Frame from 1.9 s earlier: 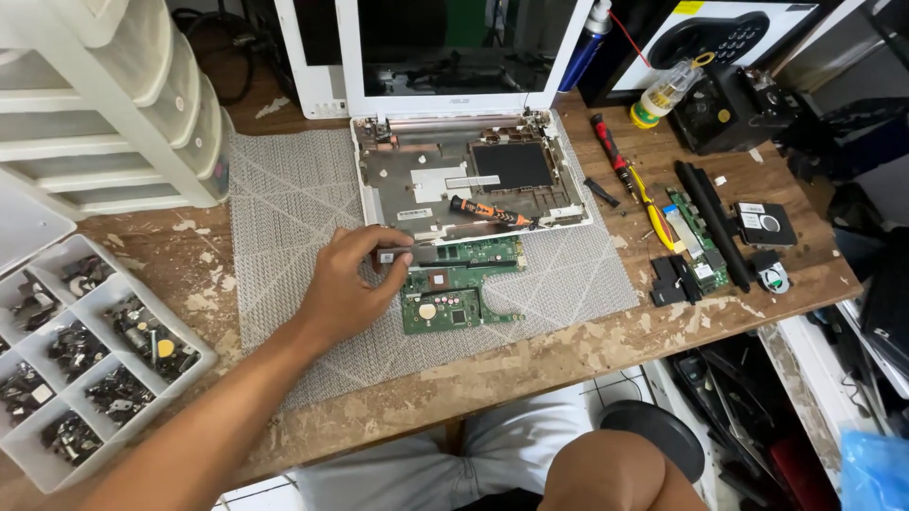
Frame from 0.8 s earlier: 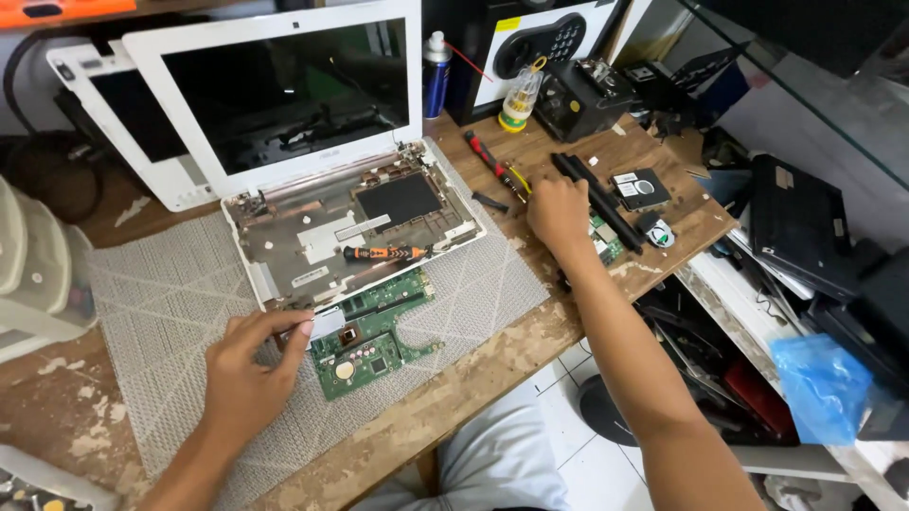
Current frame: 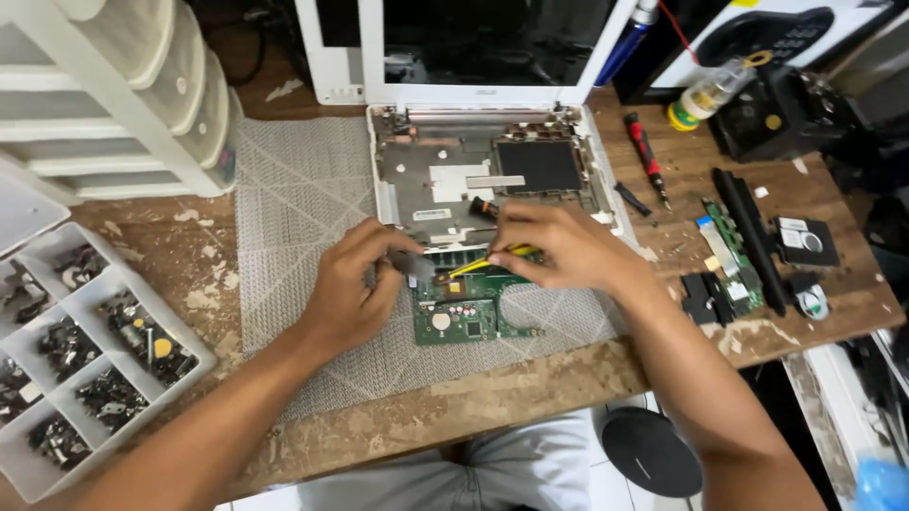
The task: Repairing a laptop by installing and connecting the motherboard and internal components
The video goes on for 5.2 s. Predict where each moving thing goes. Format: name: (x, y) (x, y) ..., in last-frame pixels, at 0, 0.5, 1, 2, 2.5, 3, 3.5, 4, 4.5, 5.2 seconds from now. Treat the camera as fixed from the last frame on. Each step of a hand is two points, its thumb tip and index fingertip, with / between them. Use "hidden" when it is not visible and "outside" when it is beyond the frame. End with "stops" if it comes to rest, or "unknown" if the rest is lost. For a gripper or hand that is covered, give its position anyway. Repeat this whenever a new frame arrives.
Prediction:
small yellow-handled brush: (491, 260) (488, 269) (491, 278) (490, 283) (487, 284) (481, 276) (471, 287) (471, 280) (483, 269) (485, 270)
thin gray metal plate: (411, 264) (400, 292) (406, 304) (405, 310) (402, 311) (405, 309) (403, 305) (388, 290) (366, 274) (383, 280)
left hand: (393, 258)/(422, 251) (444, 306)/(413, 277) (440, 343)/(416, 295) (435, 338)/(419, 301) (434, 339)/(415, 304) (433, 338)/(415, 301) (436, 343)/(416, 297) (431, 319)/(400, 276) (370, 284)/(389, 236) (383, 297)/(417, 248)
right hand: (492, 266)/(499, 263) (510, 269)/(509, 272) (503, 279)/(507, 281) (509, 285)/(506, 287) (501, 283)/(504, 284) (495, 281)/(500, 284) (484, 288)/(490, 291) (481, 282)/(488, 283) (493, 267)/(505, 264) (496, 267)/(507, 266)

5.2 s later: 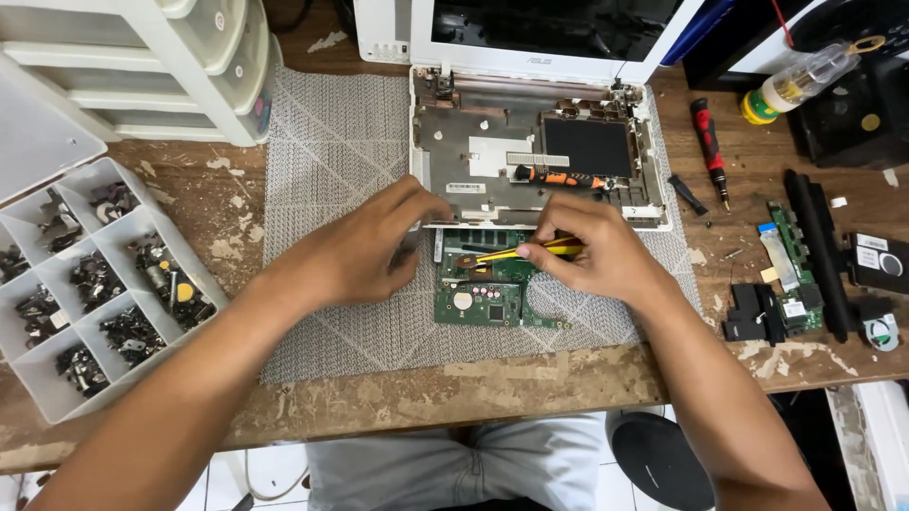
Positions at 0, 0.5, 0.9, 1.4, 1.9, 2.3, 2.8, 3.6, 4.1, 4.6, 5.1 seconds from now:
small yellow-handled brush: (514, 253) (516, 254) (520, 247) (512, 247) (515, 255) (506, 268) (495, 267) (490, 273) (517, 264) (542, 266) (540, 257)
thin gray metal plate: (406, 250) (415, 236) (415, 231) hidden hidden hidden hidden hidden hidden hidden hidden
left hand: (405, 268)/(446, 220) (423, 230)/(439, 214) (426, 234)/(441, 209) (463, 304)/(452, 267) (464, 319)/(480, 247) (457, 315)/(482, 240) (458, 316)/(483, 238) (458, 321)/(487, 249) (455, 321)/(482, 248) (461, 319)/(471, 284) (460, 315)/(468, 287)
right hand: (527, 251)/(539, 250) (527, 253)/(538, 251) (532, 248)/(543, 246) (517, 249)/(533, 250) (516, 258)/(536, 263) (511, 273)/(529, 275) (499, 275)/(516, 275) (498, 276)/(516, 277) (528, 267)/(545, 268) (551, 269)/(569, 266) (546, 266)/(565, 264)

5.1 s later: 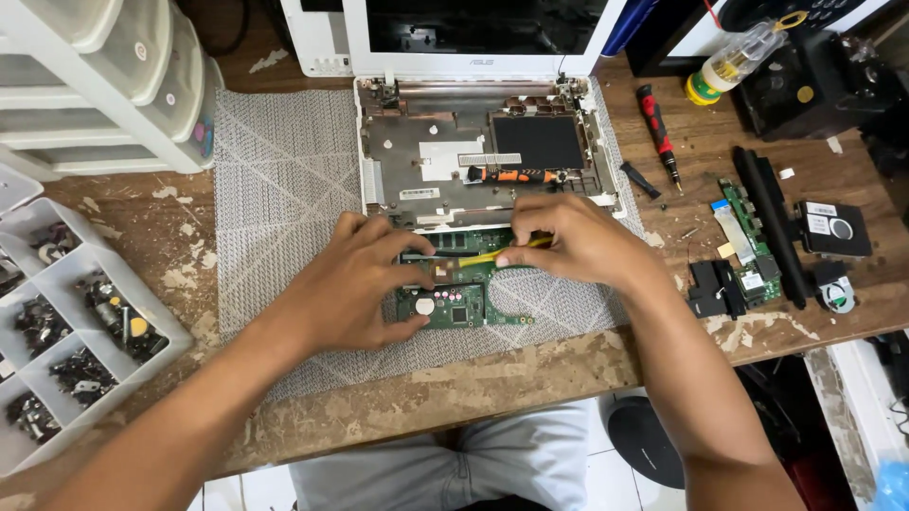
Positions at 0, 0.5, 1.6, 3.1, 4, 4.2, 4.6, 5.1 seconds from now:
small yellow-handled brush: (497, 255) (505, 260) (522, 243) (471, 236) stops
left hand: (423, 321)/(429, 292) (424, 318)/(440, 292) (423, 320)/(434, 274) (417, 258)/(429, 251) (415, 252)/(415, 253) (414, 253)/(414, 253) (413, 251)/(412, 255) (403, 254)/(409, 255)
right hand: (505, 263)/(522, 260) (515, 266)/(538, 267) (529, 255)/(538, 245) (472, 257)/(467, 250) stops

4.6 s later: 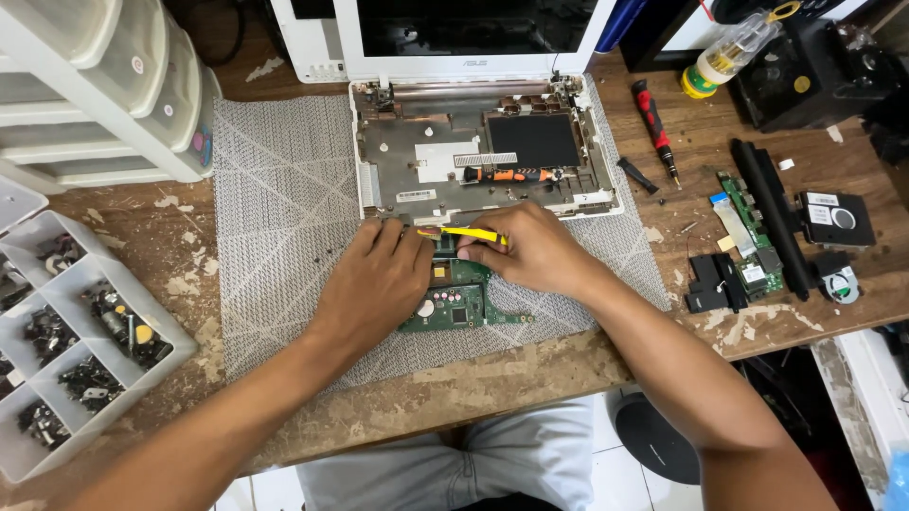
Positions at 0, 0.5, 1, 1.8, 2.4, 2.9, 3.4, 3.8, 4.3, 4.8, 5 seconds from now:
small yellow-handled brush: (470, 233) (469, 232) (470, 232) (488, 224) (479, 254) (468, 270) (464, 269) (462, 266) (464, 263) (489, 242) (501, 249)
left hand: (411, 251)/(411, 256) (401, 254)/(407, 255) (394, 260)/(405, 259) (415, 290)/(409, 282) (418, 286)/(407, 282) (421, 295)/(412, 288) (418, 292)/(409, 288) (417, 288)/(409, 287) (417, 296)/(431, 296) (421, 288)/(418, 286) (420, 287)/(426, 284)
right hand: (470, 256)/(465, 251) (470, 255)/(464, 249) (466, 252)/(461, 247) (496, 222)/(488, 225) (474, 271)/(476, 263) (472, 289)/(475, 285) (471, 286)/(471, 281) (473, 285)/(469, 278) (482, 285)/(472, 274) (489, 265)/(477, 241) (524, 251)/(509, 238)

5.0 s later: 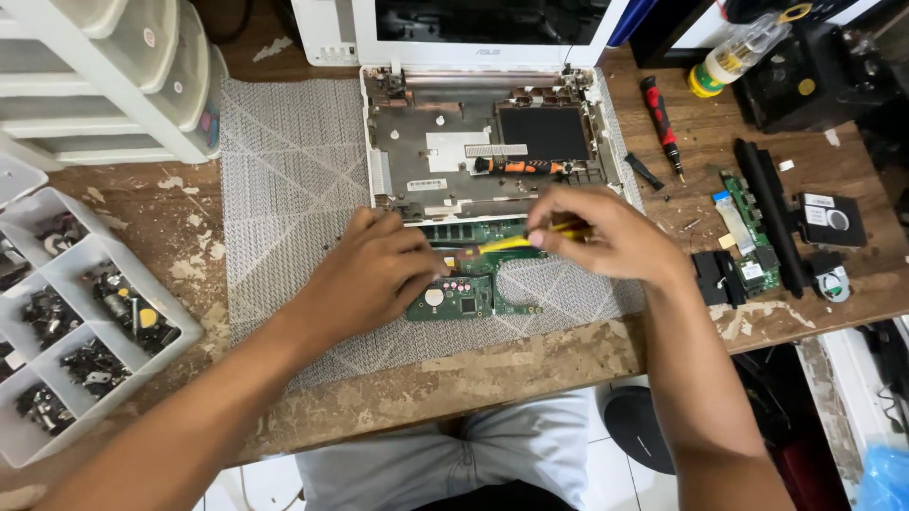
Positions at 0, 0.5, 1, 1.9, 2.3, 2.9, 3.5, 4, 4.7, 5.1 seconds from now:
small yellow-handled brush: (514, 241) (529, 277) (523, 277) (518, 282) (522, 308) (502, 323) (503, 333) (498, 321) (502, 327) (498, 331)
left hand: (432, 277)/(438, 274) (425, 285)/(435, 284) (432, 313)/(435, 281) (430, 314)/(433, 278) (428, 314)/(432, 277) (431, 317)/(434, 280) (431, 316)/(438, 278) (441, 314)/(449, 281) (440, 314)/(450, 290) (440, 313)/(448, 291)
right hand: (537, 243)/(522, 230) (536, 282)/(536, 279) (529, 280)/(534, 282) (530, 287)/(537, 287) (528, 325)/(541, 328) (504, 340)/(517, 347) (504, 344)/(517, 348) (498, 341)/(509, 346) (500, 346)/(513, 351) (498, 350)/(508, 357)

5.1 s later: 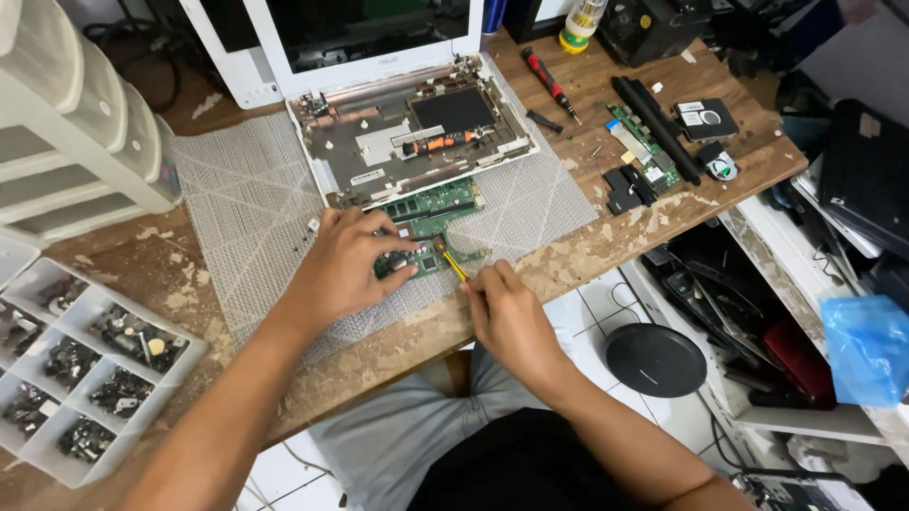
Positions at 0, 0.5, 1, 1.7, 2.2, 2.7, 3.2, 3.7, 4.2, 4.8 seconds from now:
small yellow-handled brush: (460, 274) (455, 284) (454, 285) (471, 264) (468, 257) (462, 251) (468, 252) (461, 250) (457, 244) (448, 252)
right hand: (464, 289)/(475, 293) (457, 296)/(467, 300) (459, 298)/(469, 302) (479, 272)/(473, 260) (476, 258)/(472, 258) (470, 254)/(466, 252) (469, 251)/(473, 248) (458, 252)/(467, 249) (455, 245)/(465, 243) (450, 250)/(460, 253)

